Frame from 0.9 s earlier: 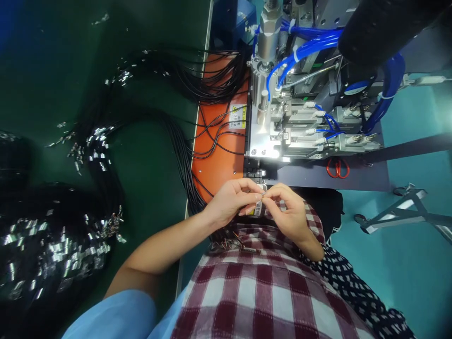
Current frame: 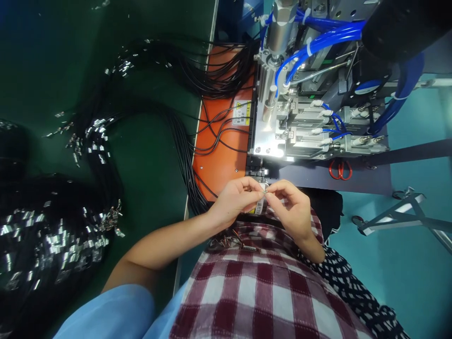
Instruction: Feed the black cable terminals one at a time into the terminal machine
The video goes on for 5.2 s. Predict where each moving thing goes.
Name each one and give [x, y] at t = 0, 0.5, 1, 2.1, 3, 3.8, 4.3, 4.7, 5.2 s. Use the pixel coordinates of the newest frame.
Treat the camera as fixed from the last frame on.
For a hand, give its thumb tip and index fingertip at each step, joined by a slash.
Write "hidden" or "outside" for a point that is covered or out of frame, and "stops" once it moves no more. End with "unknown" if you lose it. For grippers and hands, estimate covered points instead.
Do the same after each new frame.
left hand: [269, 193]/[260, 194] [265, 193]/[258, 193] [267, 193]/[260, 194] [266, 192]/[258, 193] [267, 192]/[264, 189] [274, 201]/[276, 194] [268, 192]/[263, 194] [268, 187]/[258, 193] [270, 189]/[259, 193]

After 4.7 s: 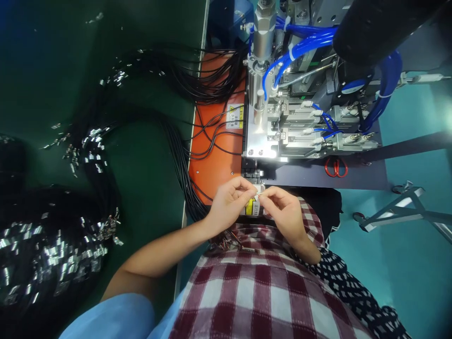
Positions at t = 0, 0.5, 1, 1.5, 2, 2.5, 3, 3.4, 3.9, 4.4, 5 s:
black cable with metal terminal: [256, 194] [256, 192] [255, 191] [256, 192] [258, 192] [255, 173] stops
left hand: [262, 189]/[253, 195] [263, 190]/[254, 194] [260, 187]/[252, 193] [261, 189]/[254, 195] [260, 192]/[259, 190] [248, 175]/[256, 172] [248, 176]/[257, 172] [248, 177]/[255, 173] [248, 178]/[256, 173] [246, 176]/[257, 173] [246, 175]/[257, 173]
right hand: [259, 195]/[260, 200] [262, 194]/[262, 195] [259, 195]/[262, 200] [263, 195]/[263, 195] [264, 191]/[266, 198] [265, 173]/[266, 176] [265, 173]/[267, 177] [264, 172]/[267, 177] [265, 172]/[267, 177] [266, 171]/[264, 175] [269, 175]/[268, 179]

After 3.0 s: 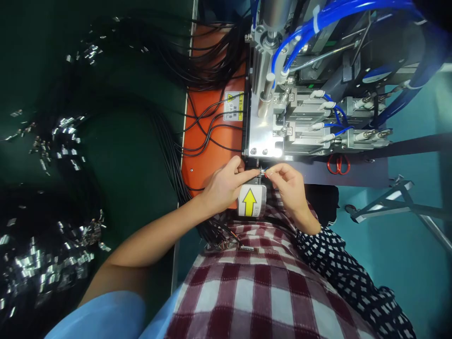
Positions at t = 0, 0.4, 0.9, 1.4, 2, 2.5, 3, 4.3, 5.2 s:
left hand: [249, 176]/[259, 171] [249, 177]/[256, 171] [249, 177]/[257, 172] [246, 175]/[257, 172] [246, 174]/[258, 172] [243, 172]/[246, 175] [242, 173]/[244, 178] [242, 173]/[251, 174] [241, 173]/[250, 173]
right hand: [267, 172]/[269, 176] [266, 171]/[269, 176] [267, 171]/[269, 177] [268, 170]/[266, 175] [270, 173]/[269, 177] [265, 170]/[266, 176] [266, 171]/[264, 167] [267, 174]/[268, 178] [267, 168]/[266, 175]

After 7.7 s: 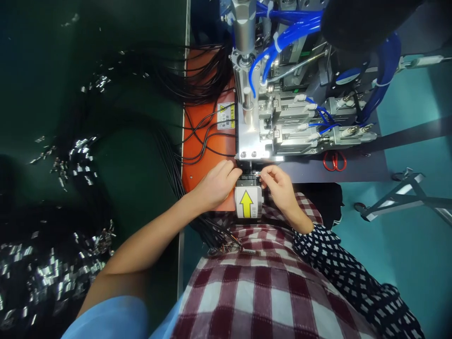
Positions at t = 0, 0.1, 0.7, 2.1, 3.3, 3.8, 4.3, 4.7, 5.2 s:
black cable with metal terminal: [246, 173] [246, 173] [251, 175] [256, 175] [228, 180] [224, 153] [203, 156] stops
black cable with metal terminal: hidden hidden hidden hidden hidden hidden hidden [184, 199] [236, 201]
left hand: [235, 176]/[238, 177] [236, 175]/[238, 176] [246, 187]/[254, 177] [248, 183]/[256, 175] [223, 189]/[223, 169] [224, 163]/[224, 145] [191, 209]/[195, 214] [174, 193]/[187, 193] [209, 206]/[219, 201]
right hand: [261, 172]/[262, 177] [260, 172]/[262, 177] [261, 169]/[261, 175] [259, 169]/[261, 177] [266, 169]/[264, 175] [284, 174]/[280, 180] [286, 184]/[284, 191] [277, 189]/[275, 196] [267, 198]/[267, 196]

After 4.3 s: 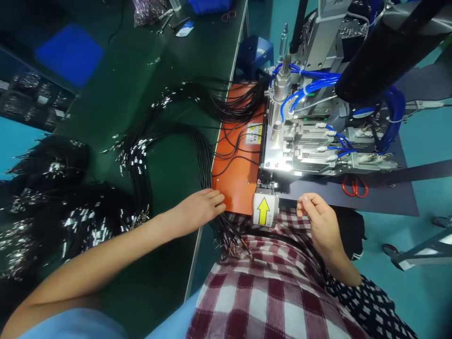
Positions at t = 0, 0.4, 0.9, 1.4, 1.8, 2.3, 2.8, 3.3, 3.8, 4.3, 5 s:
black cable with metal terminal: hidden [213, 195] [256, 204] [269, 211] [279, 212] [276, 207] [272, 199] [272, 198] [278, 199] [274, 200] [274, 199]
left hand: [214, 206]/[217, 212] [208, 188]/[216, 190] [232, 206]/[241, 203] [266, 215]/[270, 216] [280, 214]/[281, 220] [281, 212]/[276, 215] [271, 201]/[272, 205] [273, 201]/[272, 205] [283, 200]/[280, 201] [283, 202]/[280, 200] [277, 199]/[271, 201]
right hand: [303, 197]/[300, 204] [294, 200]/[292, 206] [285, 206]/[284, 205] [273, 215]/[272, 206] [286, 211]/[284, 216] [292, 203]/[290, 206] [287, 215]/[282, 202] [285, 199]/[282, 207] [278, 205]/[280, 212] [275, 205]/[276, 211] [282, 201]/[280, 204]

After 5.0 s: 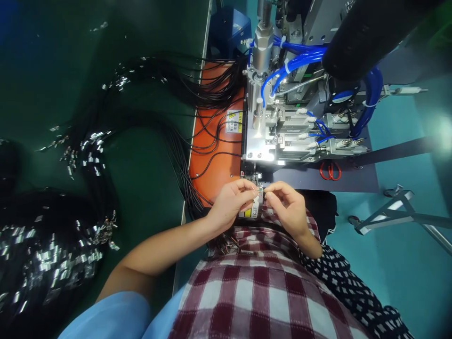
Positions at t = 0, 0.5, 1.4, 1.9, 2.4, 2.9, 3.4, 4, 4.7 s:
black cable with metal terminal: [258, 191] [258, 191] [257, 192] [258, 192] [258, 192] [258, 192] [258, 192] [259, 193] [256, 175]
left hand: [262, 191]/[256, 193] [264, 192]/[256, 195] [262, 192]/[255, 194] [264, 194]/[257, 195] [262, 193]/[256, 195] [261, 192]/[256, 194] [264, 191]/[256, 196] [267, 193]/[257, 196] [247, 182]/[256, 179]
right hand: [267, 192]/[265, 195] [262, 192]/[263, 197] [260, 192]/[262, 195] [261, 193]/[264, 196] [263, 193]/[263, 194] [261, 193]/[263, 196] [264, 192]/[263, 191] [265, 190]/[264, 197] [264, 174]/[265, 179]

